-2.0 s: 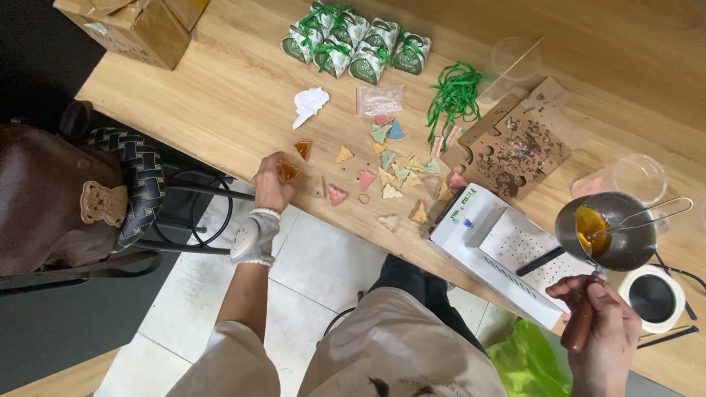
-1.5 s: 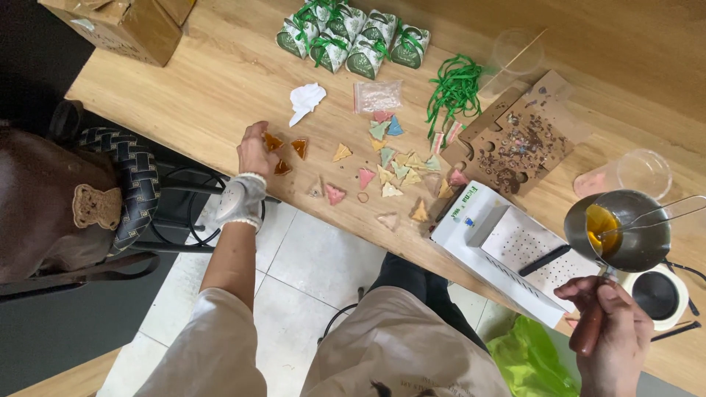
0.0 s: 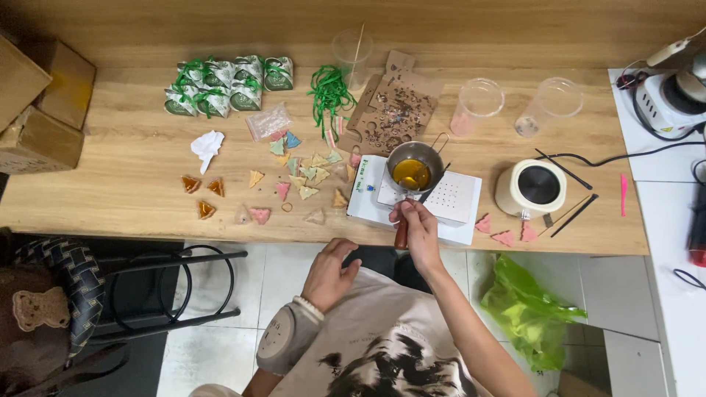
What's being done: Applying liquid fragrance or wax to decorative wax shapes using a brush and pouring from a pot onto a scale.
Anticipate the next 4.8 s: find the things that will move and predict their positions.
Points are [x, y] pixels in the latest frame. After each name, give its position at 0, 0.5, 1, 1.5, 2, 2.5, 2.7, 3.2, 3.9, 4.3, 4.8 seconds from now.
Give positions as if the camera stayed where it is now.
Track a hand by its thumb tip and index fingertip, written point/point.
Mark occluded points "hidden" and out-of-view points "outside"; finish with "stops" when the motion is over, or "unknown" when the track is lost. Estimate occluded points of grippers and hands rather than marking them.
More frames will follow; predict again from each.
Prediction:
steel pot with wooden handle: [415, 169] [425, 169] [417, 167] [417, 167] [417, 167] [410, 164] [409, 167] [460, 173] [429, 158] [406, 156] [399, 152]
small clear triangular mold: [243, 215] [243, 215] [243, 215] [243, 215] [240, 210] [249, 212] [327, 204] [394, 192] hidden hidden [408, 187]
left hand: [359, 262]/[356, 247] [338, 232]/[335, 226] [320, 240]/[317, 233] [276, 254]/[266, 248] [245, 221]/[232, 209] [260, 217]/[243, 207] [334, 217]/[321, 197] [397, 207]/[396, 181] [426, 213]/[435, 206] [403, 210]/[415, 219] [364, 194]/[372, 205]
right hand: [407, 202]/[395, 208] [426, 203]/[407, 210] [445, 215]/[443, 216] [442, 220]/[441, 221] [458, 222]/[453, 223] [391, 203]/[389, 220] [407, 215]/[405, 217] [473, 226]/[466, 220] [432, 226]/[435, 199] [427, 221]/[440, 194] [438, 140]/[441, 123]

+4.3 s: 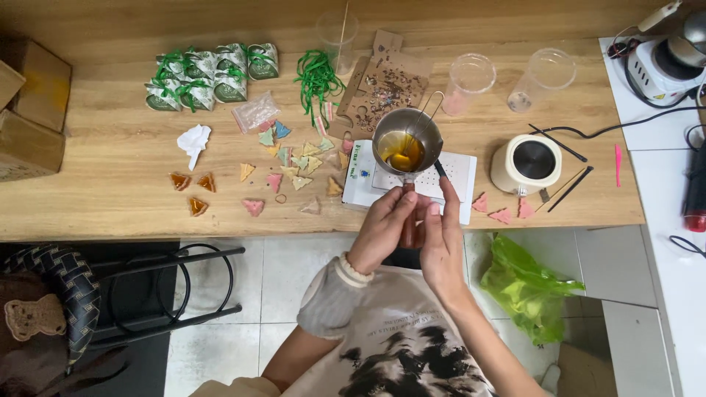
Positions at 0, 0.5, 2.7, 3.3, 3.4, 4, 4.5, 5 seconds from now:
steel pot with wooden handle: [407, 142] [399, 138] [410, 133] [404, 131] [403, 126] [432, 138] [450, 128] [477, 133]
wire-handled metal spoon: [419, 129] [419, 136] [444, 137] [434, 139] [474, 115] stops
left hand: [410, 195]/[422, 204] [369, 182]/[377, 193] [381, 172]/[376, 168] [374, 163]/[381, 175] [375, 162]/[385, 175] [429, 188]/[439, 195] [455, 182]/[464, 187] [415, 192]/[394, 152]
right hand: [436, 204]/[447, 176] [442, 122]/[443, 105] [473, 152]/[465, 143] [471, 146]/[463, 133] [470, 145]/[473, 125] [444, 187]/[434, 192] [459, 206]/[442, 226] [485, 202]/[469, 224]

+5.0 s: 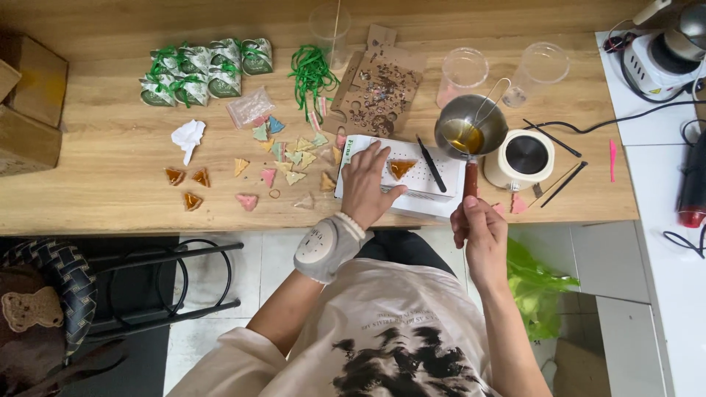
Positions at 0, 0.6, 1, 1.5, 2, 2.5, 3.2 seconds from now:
steel pot with wooden handle: [471, 128] [452, 127] [441, 129] [448, 121] [427, 128] [429, 132] [605, 137]
small clear triangular mold: [400, 168] [338, 159] [221, 181] [223, 187] stops
left hand: [407, 188]/[386, 147] [343, 174]/[329, 157] [230, 195]/[216, 181] [232, 197]/[217, 189] [223, 200]/[205, 187] [288, 205]/[279, 206] [297, 207]/[290, 190]
right hand: [474, 199]/[459, 222] [461, 199]/[447, 220] [451, 201]/[438, 221] [453, 197]/[439, 217] [435, 201]/[423, 221] [445, 199]/[430, 216] [585, 198]/[563, 210]

